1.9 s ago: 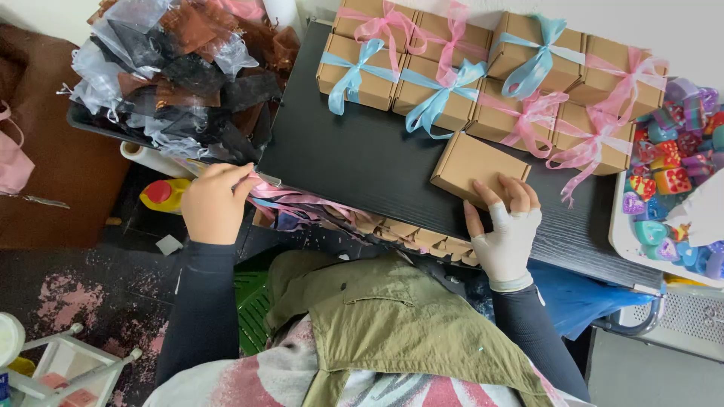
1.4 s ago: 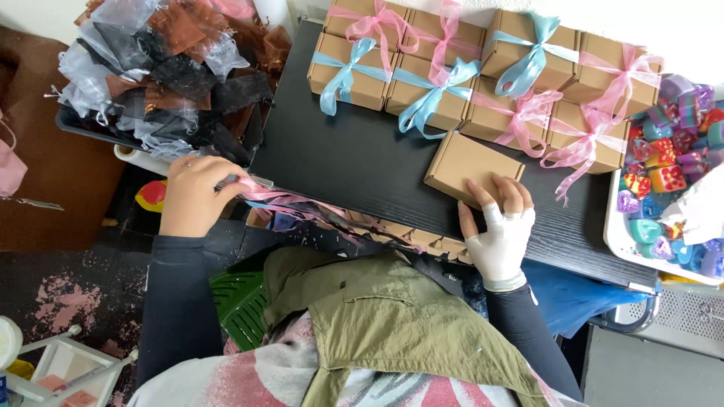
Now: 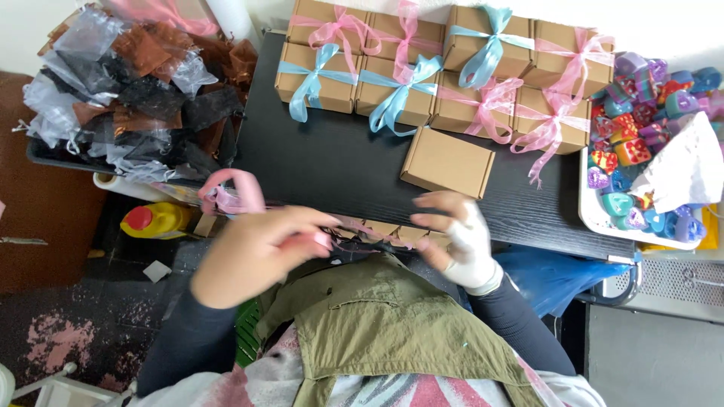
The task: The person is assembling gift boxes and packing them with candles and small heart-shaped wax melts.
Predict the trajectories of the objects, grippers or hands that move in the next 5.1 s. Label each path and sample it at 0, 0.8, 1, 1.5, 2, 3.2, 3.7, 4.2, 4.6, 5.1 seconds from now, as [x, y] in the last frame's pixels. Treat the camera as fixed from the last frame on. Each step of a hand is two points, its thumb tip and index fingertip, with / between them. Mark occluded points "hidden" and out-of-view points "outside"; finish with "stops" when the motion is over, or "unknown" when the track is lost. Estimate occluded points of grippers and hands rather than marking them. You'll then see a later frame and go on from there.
closed brown cardboard gift box: [447, 164] [447, 164] [447, 164] [447, 164] [445, 168] [425, 220] [422, 209] [425, 190] [425, 209] [419, 207]
pink satin ribbon: [249, 192] [417, 229] [421, 230] [405, 233] [320, 192] [478, 216] [478, 218] [485, 257] [469, 220] [479, 216]
left hand: [325, 250]/[330, 220] [385, 221]/[385, 207] [372, 204]/[406, 173] [365, 257]/[395, 254] [387, 237]/[403, 227] [418, 219]/[412, 174] [409, 202]/[384, 136] [509, 299]/[568, 203] [436, 272]/[466, 178] [425, 261]/[473, 197]
right hand: [415, 242]/[418, 219] [515, 264]/[524, 267] [560, 258]/[577, 280] [508, 245]/[522, 236] [449, 207]/[484, 149] [509, 203]/[510, 231] [525, 213]/[532, 220] [452, 233]/[460, 208] [504, 216]/[495, 225] [527, 207]/[524, 216]

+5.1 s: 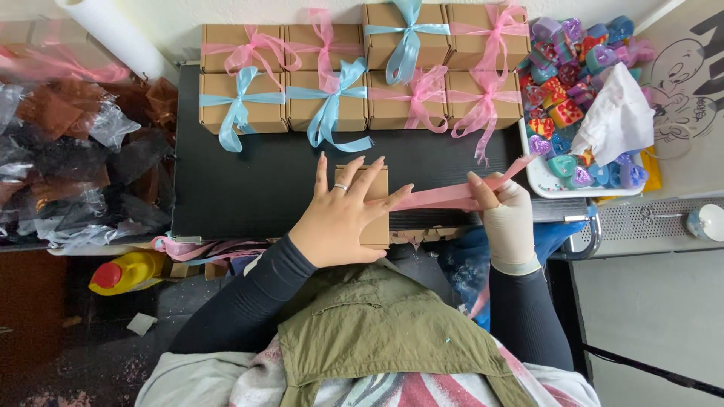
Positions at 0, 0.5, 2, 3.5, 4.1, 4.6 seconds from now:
closed brown cardboard gift box: [363, 206] [353, 199] [378, 198] [400, 218] [401, 220] [424, 222]
pink satin ribbon: [430, 199] [422, 202] [393, 223] [401, 228] [404, 235] [433, 232]
left hand: [382, 257]/[410, 185] [372, 249]/[396, 192] [388, 193]/[372, 141] [360, 227]/[374, 200] [353, 272]/[365, 254] [361, 252]/[365, 245]
right hand: [469, 181]/[469, 191] [477, 203]/[489, 190] [386, 184]/[387, 155] [429, 233]/[418, 237] [432, 234]/[449, 243] [464, 226]/[461, 234]

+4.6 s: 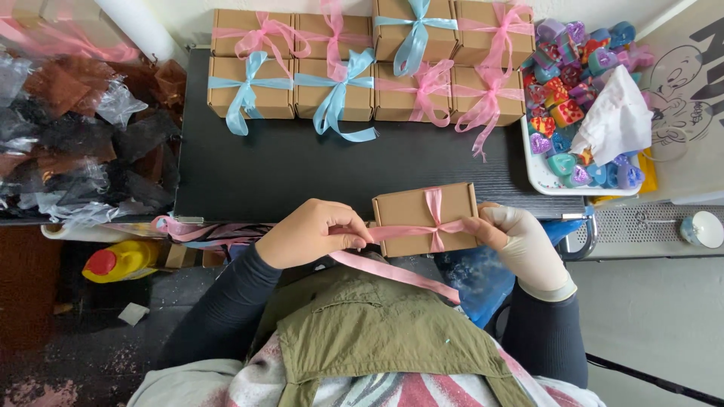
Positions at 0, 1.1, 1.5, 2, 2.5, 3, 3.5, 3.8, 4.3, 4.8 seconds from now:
closed brown cardboard gift box: [427, 219] [453, 176] [380, 208] [371, 202] [375, 189] [376, 186] [376, 191] [372, 191] [383, 187] [385, 188]
pink satin ribbon: [436, 228] [431, 196] [388, 221] [379, 210] [379, 190] [389, 191] [375, 187] [379, 194] [384, 187] [385, 184]
left hand: [364, 246]/[367, 240] [396, 242]/[402, 244] [334, 196]/[341, 177] [348, 201]/[338, 173] [357, 182]/[328, 146] [399, 243]/[388, 214] [306, 152]/[311, 139] [275, 130]/[273, 120] [383, 196]/[375, 184] [386, 190]/[386, 157]
right hand: [466, 224]/[463, 232] [465, 202]/[429, 200] [416, 220]/[416, 234] [407, 210]/[419, 223] [408, 175]/[399, 193] [418, 171]/[409, 203] [415, 171]/[398, 204] [415, 172]/[400, 207] [417, 180]/[400, 206] [412, 149]/[422, 159]

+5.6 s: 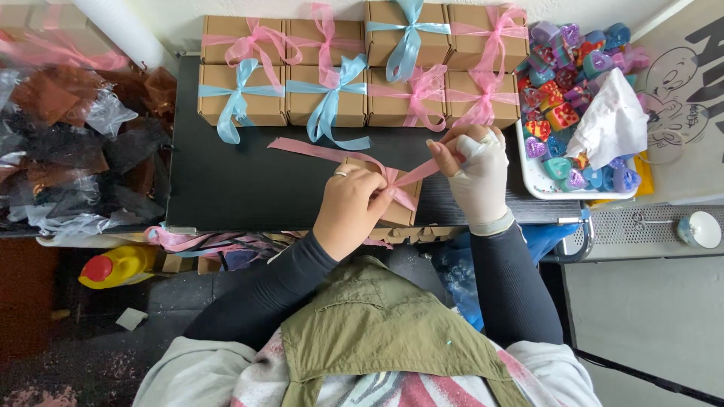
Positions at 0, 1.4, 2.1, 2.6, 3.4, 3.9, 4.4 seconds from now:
pink satin ribbon: [393, 184] [392, 175] [399, 191] [376, 198] [379, 203] stops
left hand: [391, 193]/[381, 191] [394, 176]/[379, 184] [399, 226]/[387, 186] [362, 204]/[338, 168] [344, 205]/[327, 211] [343, 228]/[335, 242] [347, 236]/[347, 249]
right hand: [428, 146]/[446, 155] [385, 224]/[401, 205] [430, 204]/[431, 213] [409, 208]/[424, 211] [415, 205]/[414, 196] [414, 223]/[383, 205] [407, 231]/[387, 205]

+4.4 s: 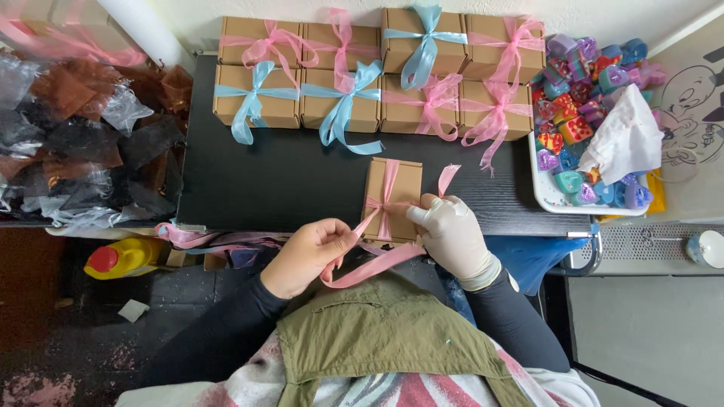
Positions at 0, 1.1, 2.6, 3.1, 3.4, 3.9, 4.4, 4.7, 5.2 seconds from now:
left hand: [352, 236]/[351, 248] [374, 198]/[382, 184] [382, 208]/[389, 195] [375, 207]/[387, 200] [376, 211]/[388, 205] [387, 210]/[380, 181] [345, 210]/[334, 184] [337, 213]/[317, 194] [341, 215]/[320, 199]
right hand: [412, 233]/[393, 206] [418, 217]/[399, 203] [407, 239]/[417, 233] [403, 224]/[409, 218] [404, 218]/[401, 208] [398, 222]/[406, 206] [423, 215]/[432, 219] [430, 216]/[442, 217] [443, 210]/[450, 204]

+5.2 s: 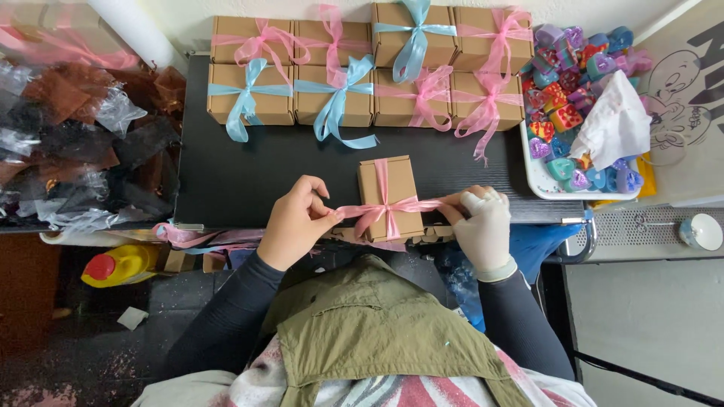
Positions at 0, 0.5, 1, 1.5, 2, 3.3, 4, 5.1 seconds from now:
closed brown cardboard gift box: [390, 199] [396, 199] [312, 51] [328, 39] [337, 35] stops
pink satin ribbon: [388, 208] [395, 206] [319, 51] [336, 32] [345, 31] stops
open empty cardboard box: hidden hidden hidden hidden hidden [388, 254] [377, 132] [379, 140]
left hand: [342, 211]/[320, 196] [386, 256]/[389, 165] [355, 91]/[268, 29] [361, 65]/[289, 10] [281, 174]/[229, 127] [379, 285]/[386, 260] [351, 149]/[350, 119] [433, 282]/[430, 265]
right hand: [443, 204]/[450, 198] [451, 212]/[448, 194] [443, 211]/[438, 202] [436, 215]/[433, 205] [405, 265]/[408, 267] [417, 245]/[414, 254] [514, 235]/[503, 244] [464, 239]/[456, 236]

